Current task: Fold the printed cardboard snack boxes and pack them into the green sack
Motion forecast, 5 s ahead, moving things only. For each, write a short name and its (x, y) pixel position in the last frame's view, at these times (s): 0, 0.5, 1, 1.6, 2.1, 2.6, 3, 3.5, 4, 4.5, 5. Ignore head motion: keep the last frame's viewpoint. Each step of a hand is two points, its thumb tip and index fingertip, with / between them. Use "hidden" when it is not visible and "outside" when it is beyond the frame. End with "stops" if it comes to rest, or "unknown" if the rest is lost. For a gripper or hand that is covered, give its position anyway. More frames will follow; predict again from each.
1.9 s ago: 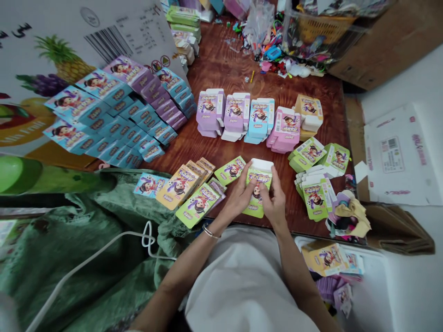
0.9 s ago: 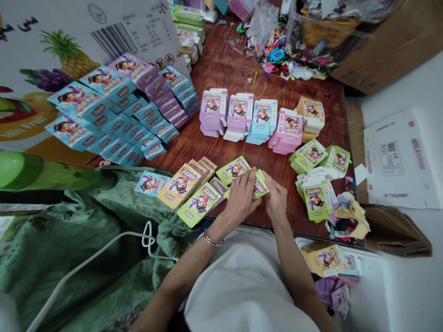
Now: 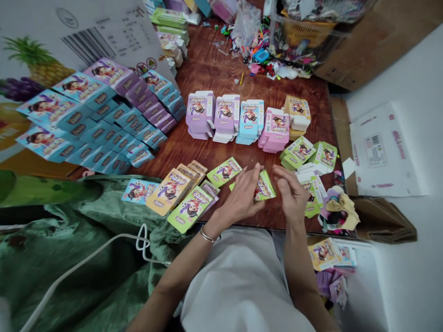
green printed snack box: (258, 186) (260, 199) (244, 177) (218, 176) (218, 176) (218, 176) (218, 176) (218, 176) (218, 176) hidden hidden
green printed snack box: (311, 196) (311, 196) (311, 196) (306, 195) (248, 210) (259, 198) (256, 214) (249, 185) (247, 184) (226, 173) (220, 175)
left hand: (261, 197)/(258, 161) (261, 212)/(263, 168) (245, 187)/(251, 162) (287, 202)/(277, 180) (252, 193)/(266, 201) unknown
right hand: (282, 180)/(277, 171) (271, 186)/(270, 185) (268, 189)/(271, 169) (312, 194)/(312, 190) (255, 194)/(255, 180) (266, 195)/(269, 181) (265, 186)/(267, 201) (260, 182)/(262, 180) (260, 177)/(255, 171) (292, 187)/(299, 177) (314, 191)/(314, 189)

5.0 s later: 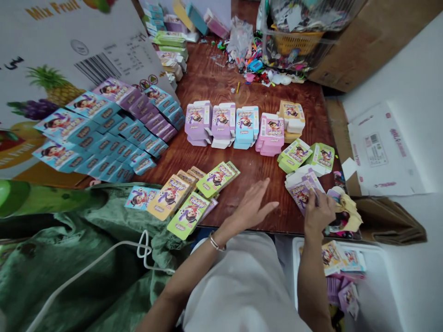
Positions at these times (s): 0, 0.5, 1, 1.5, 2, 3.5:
purple printed snack box: (306, 196) (298, 191) (252, 211) (259, 199) (263, 195) (209, 182)
right hand: (311, 191)/(312, 190) (310, 191)/(310, 193) (261, 198)/(261, 183) (262, 198)/(268, 183) (272, 191)/(276, 186) (303, 190)/(321, 184)

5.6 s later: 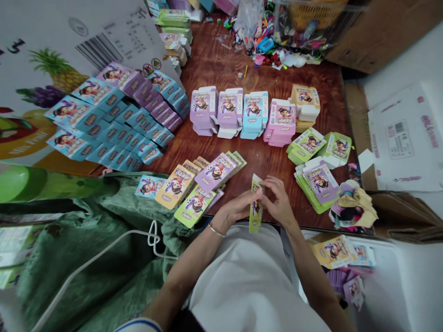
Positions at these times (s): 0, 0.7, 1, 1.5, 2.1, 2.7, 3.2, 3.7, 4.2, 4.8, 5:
purple printed snack box: (322, 183) (322, 183) (322, 183) (322, 183) (322, 183) (319, 180) (323, 179) (263, 192) (264, 195) (260, 206) (269, 184)
green printed snack box: (255, 205) (270, 187) (272, 186) (269, 191) (263, 184) (224, 169) (210, 172) stops
left hand: (262, 188)/(265, 194) (271, 180)/(259, 163) (270, 174)/(262, 160) (280, 187)/(270, 175) (263, 194)/(263, 170) (232, 181)/(232, 157) (285, 203)/(283, 180) (266, 175)/(277, 180) (269, 182)/(263, 180) (268, 191)/(261, 184) (268, 200)/(261, 169)
right hand: (257, 195)/(257, 185) (275, 188)/(281, 174) (276, 180)/(286, 164) (279, 177)/(277, 189) (275, 172)/(274, 169) (301, 176)/(304, 167) (315, 183)/(335, 174) (268, 191)/(270, 180) (272, 191)/(269, 183) (268, 184)/(273, 200) (280, 181)/(288, 170)

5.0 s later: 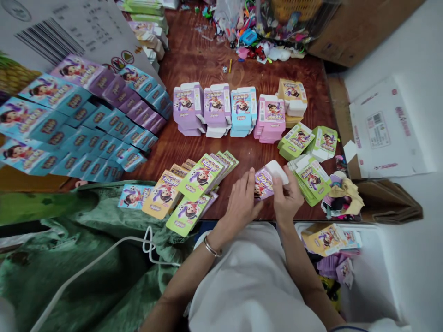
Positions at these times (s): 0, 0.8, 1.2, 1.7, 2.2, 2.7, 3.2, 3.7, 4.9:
purple printed snack box: (264, 183) (244, 188) (195, 180) stops
green printed snack box: (314, 181) (314, 181) (314, 181) (312, 180) (313, 183) (262, 198) (256, 196) (254, 214) (250, 193)
left hand: (264, 198)/(254, 169) (252, 197)/(243, 169) (213, 186)/(203, 163) (280, 209)/(279, 187) (287, 192)/(285, 184) (264, 192)/(271, 198) (257, 183)/(246, 167) (245, 177)/(251, 193) (257, 200)/(251, 177)
right hand: (275, 179)/(281, 167) (257, 189)/(253, 175) (287, 171)/(303, 158) (303, 180)/(319, 169) (320, 182)/(330, 177) (264, 193)/(265, 177) (266, 198)/(268, 182) (262, 189)/(268, 202) (257, 199)/(256, 187)

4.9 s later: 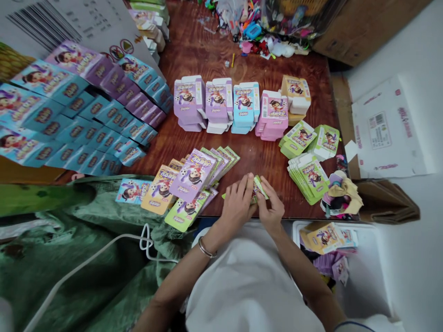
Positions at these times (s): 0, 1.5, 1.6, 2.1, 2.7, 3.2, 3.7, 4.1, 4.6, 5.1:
green printed snack box: (251, 190) (227, 192) stops
green printed snack box: (314, 177) (262, 211) (263, 203) (257, 213) (256, 191) (253, 191) (238, 189) (241, 192) (234, 189) (234, 189)
green printed snack box: hidden (318, 179) (318, 179) (318, 179) (318, 179) (318, 179) (313, 176) (311, 181) (271, 188) (255, 217)
left hand: (257, 198)/(252, 175) (268, 203)/(271, 200) (267, 191)/(266, 190) (251, 181)/(252, 188) (257, 200)/(255, 175) (256, 200)/(251, 174) (245, 199)/(247, 181) (244, 199)/(242, 179) (266, 209)/(261, 183) (265, 199)/(264, 195)
right hand: (257, 197)/(256, 185) (271, 191)/(277, 173) (271, 193)/(276, 174) (263, 191)/(261, 195) (265, 182)/(263, 176) (261, 195)/(259, 178) (308, 182)/(322, 170) (299, 192)/(316, 176) (264, 207)/(278, 186) (266, 203)/(266, 186)

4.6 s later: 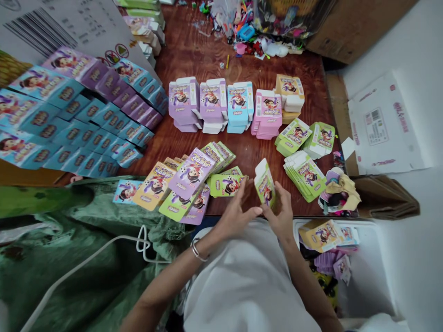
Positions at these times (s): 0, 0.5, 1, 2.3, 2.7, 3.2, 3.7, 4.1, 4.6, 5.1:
green printed snack box: (265, 184) (248, 213) (261, 195) (259, 186) (254, 189) (246, 171) (243, 161) stops
green printed snack box: (309, 176) (309, 176) (309, 176) (309, 176) (309, 176) (310, 176) (304, 176) (314, 180) (257, 187) (256, 192)
left hand: (260, 206)/(256, 180) (259, 196)/(260, 193) (253, 184)/(249, 168) (261, 194)/(258, 169) (261, 194)/(255, 172) (250, 184)/(256, 162) (295, 211)/(291, 186) (291, 199)/(286, 182) (252, 181)/(274, 178) (259, 179)/(250, 164)
right hand: (259, 205)/(274, 183) (260, 199)/(260, 183) (262, 193)/(272, 172) (271, 186)/(268, 174) (266, 191)/(269, 179) (302, 182)/(318, 170) (298, 187)/(308, 175) (305, 190)/(331, 177) (260, 202)/(264, 183) (264, 197)/(267, 180)

